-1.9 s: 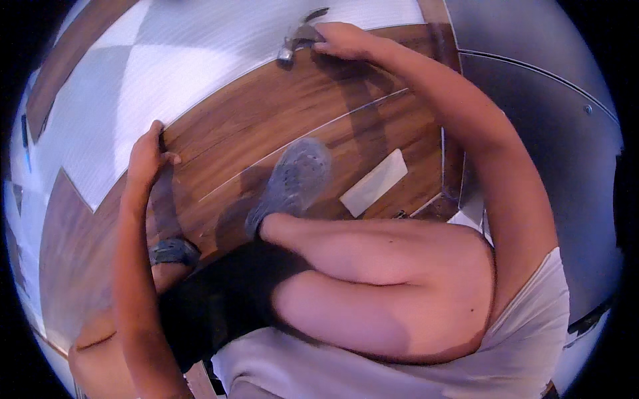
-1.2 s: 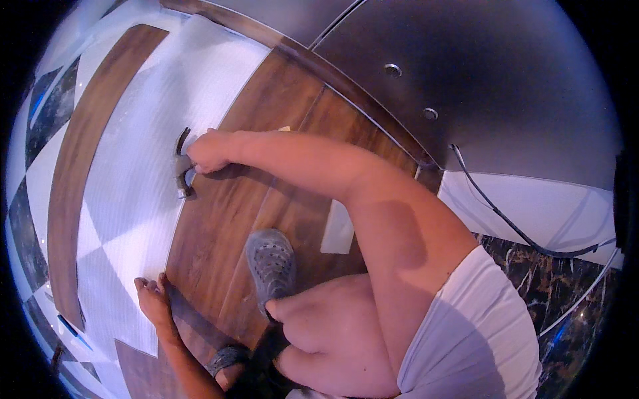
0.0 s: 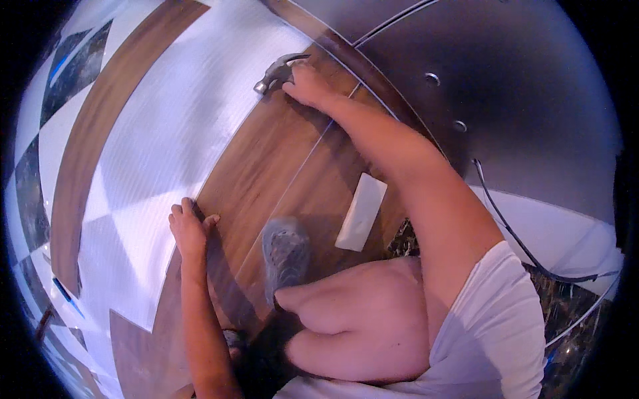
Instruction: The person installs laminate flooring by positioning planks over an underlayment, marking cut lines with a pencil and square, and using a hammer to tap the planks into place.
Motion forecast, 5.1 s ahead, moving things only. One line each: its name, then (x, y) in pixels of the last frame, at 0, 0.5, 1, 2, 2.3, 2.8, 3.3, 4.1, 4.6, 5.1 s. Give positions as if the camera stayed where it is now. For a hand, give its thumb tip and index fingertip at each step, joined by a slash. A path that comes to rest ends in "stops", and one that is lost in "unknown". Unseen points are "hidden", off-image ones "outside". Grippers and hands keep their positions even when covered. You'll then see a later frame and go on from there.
claw hammer with wooden handle: (285, 76) (270, 75) (241, 107) (173, 201) (175, 198) hidden hidden (222, 145) (219, 149) (220, 142)
long brown laminate plank: (255, 172) (260, 167) (254, 190) (224, 243) (219, 243) (250, 194) (250, 195) (247, 191) stops
left hand: (213, 220)/(190, 205) (223, 214)/(204, 192) (235, 204)/(211, 187) (231, 190)/(219, 182) (230, 192)/(218, 184) (238, 206)/(214, 190) (238, 207)/(211, 192) (237, 208)/(212, 193) stops
right hand: (285, 85)/(294, 74) (274, 84)/(280, 75) (253, 86)/(252, 76) (182, 193)/(176, 188) (183, 190)/(183, 184) (197, 120)/(198, 112) (215, 114)/(215, 105) (221, 115)/(218, 109) (219, 118)/(217, 112) (228, 116)/(223, 111)

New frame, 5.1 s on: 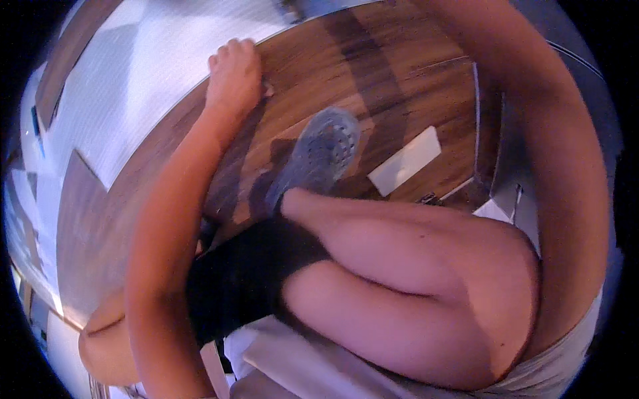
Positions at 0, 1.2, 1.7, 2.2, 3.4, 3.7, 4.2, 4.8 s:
claw hammer with wooden handle: (291, 10) (397, 74) outside outside (418, 75) (414, 48) (405, 43) (434, 91)
long brown laminate plank: (290, 68) (323, 59) (319, 63) (327, 64) (309, 66) (303, 64) (237, 119) (286, 88)
left hand: (263, 85)/(247, 53) (316, 68)/(303, 28) (322, 68)/(307, 30) (324, 70)/(307, 24) (315, 53)/(307, 16) (312, 53)/(306, 16) (177, 131)/(164, 112) (163, 135)/(155, 126)
right hand: outside (395, 82)/(409, 74) (413, 3)/outside outside (413, 72)/(420, 79) (408, 50)/(413, 58) (411, 41)/(415, 38) (250, 69)/(245, 48)

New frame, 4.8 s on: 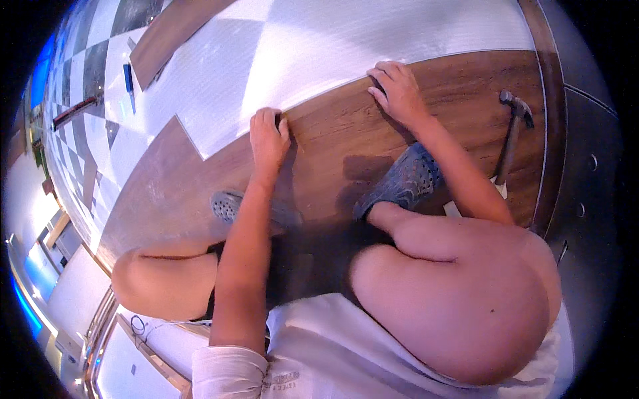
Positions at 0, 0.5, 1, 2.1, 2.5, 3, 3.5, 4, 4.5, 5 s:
long brown laminate plank: (175, 30) (175, 30) (175, 30) (175, 30) (175, 30) outside outside outside (356, 25) (319, 64)
left hand: (283, 126)/(277, 116) (285, 136)/(264, 117) (284, 132)/(293, 77) (250, 72)/(256, 44) (186, 88)/(180, 78) (168, 72)/(163, 74) (116, 89)/(121, 104) (122, 149)/(123, 146) (182, 144)/(184, 141) (203, 135)/(194, 133)
right hand: (373, 92)/(371, 73) (423, 73)/(437, 55) (492, 50)/(514, 53) (488, 140)/(501, 133) (500, 143)/(510, 135) (469, 147)/(475, 133) (415, 65)/(419, 67) outside (437, 55)/(433, 56) (485, 55)/(470, 49)

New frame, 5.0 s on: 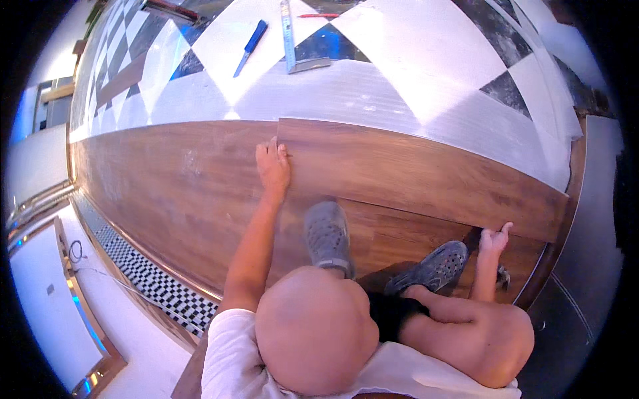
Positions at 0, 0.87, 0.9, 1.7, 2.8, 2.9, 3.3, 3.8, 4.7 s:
long brown laminate plank: (424, 178) (434, 177) (433, 177) (439, 185) (435, 179) (434, 176) (433, 178) (430, 177) (437, 169)
left hand: (283, 148)/(274, 139) (292, 154)/(283, 139) (292, 154)/(283, 139) (287, 156)/(265, 150) (295, 182)/(257, 175) (294, 182)/(257, 174) (293, 182)/(256, 174) (293, 181)/(257, 174) (299, 175)/(268, 156)
right hand: (511, 222)/(504, 211) (518, 225)/(511, 215) (518, 225)/(511, 216) (522, 232)/(515, 223) (521, 227)/(513, 220) (517, 224)/(509, 217) (516, 223)/(508, 217) (510, 218)/(501, 212) (500, 216)/(493, 211)

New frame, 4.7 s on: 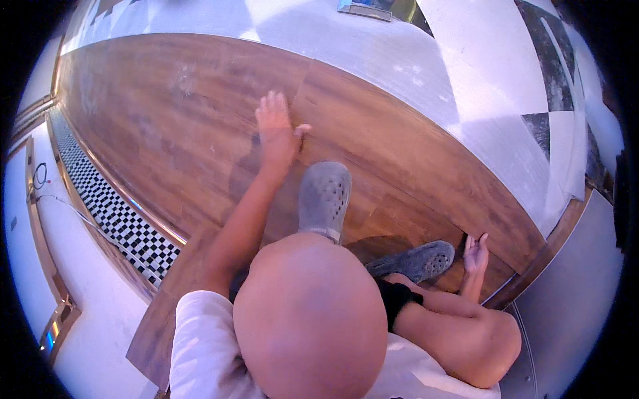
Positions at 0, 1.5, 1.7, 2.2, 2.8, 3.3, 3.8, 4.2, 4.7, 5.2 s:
long brown laminate plank: (434, 162) (444, 182) (434, 170) (434, 173) (438, 172) (447, 181) (450, 178) (439, 165) (438, 166) (442, 169)
left hand: (308, 126)/(280, 95) (383, 124)/(386, 95) (382, 126)/(387, 93) (348, 160)/(368, 123) (350, 156)/(369, 120) (346, 143)/(389, 110) (373, 129)/(404, 101) (398, 131)/(413, 107) (395, 133)/(409, 109) (393, 132)/(410, 108)
right hand: (488, 236)/(482, 228) (485, 242)/(483, 233) (481, 238)/(480, 229) (479, 234)/(472, 230) (477, 232)/(467, 234) (482, 223)/(480, 229) (481, 195)/(497, 189) (497, 199)/(514, 188) (498, 201)/(515, 191) (485, 258)/(490, 264)

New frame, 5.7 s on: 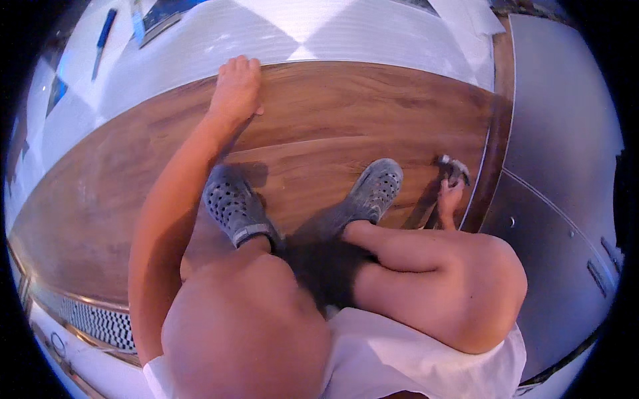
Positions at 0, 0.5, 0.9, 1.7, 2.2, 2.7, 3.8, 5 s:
claw hammer with wooden handle: (451, 180) (338, 16) (312, 24) outside (205, 40) (212, 36) (301, 10) (301, 10)
long brown laminate plank: (324, 100) (314, 100) (308, 102) (312, 120) (314, 124) (312, 124) (300, 116) (280, 108)
left hand: (255, 105)/(255, 71) (258, 103)/(256, 68) (260, 101)/(258, 68) (285, 78)/(281, 66) (289, 73)/(284, 63) (287, 74)/(284, 64) (250, 114)/(240, 88) (180, 168)/(187, 166)
right hand: (446, 176)/(456, 173) (352, 25)/(354, 13) (337, 25)/(336, 23) outside (230, 37)/(228, 29) (229, 39)/(228, 27) (367, 72)/(385, 69) (382, 56)/(405, 64)

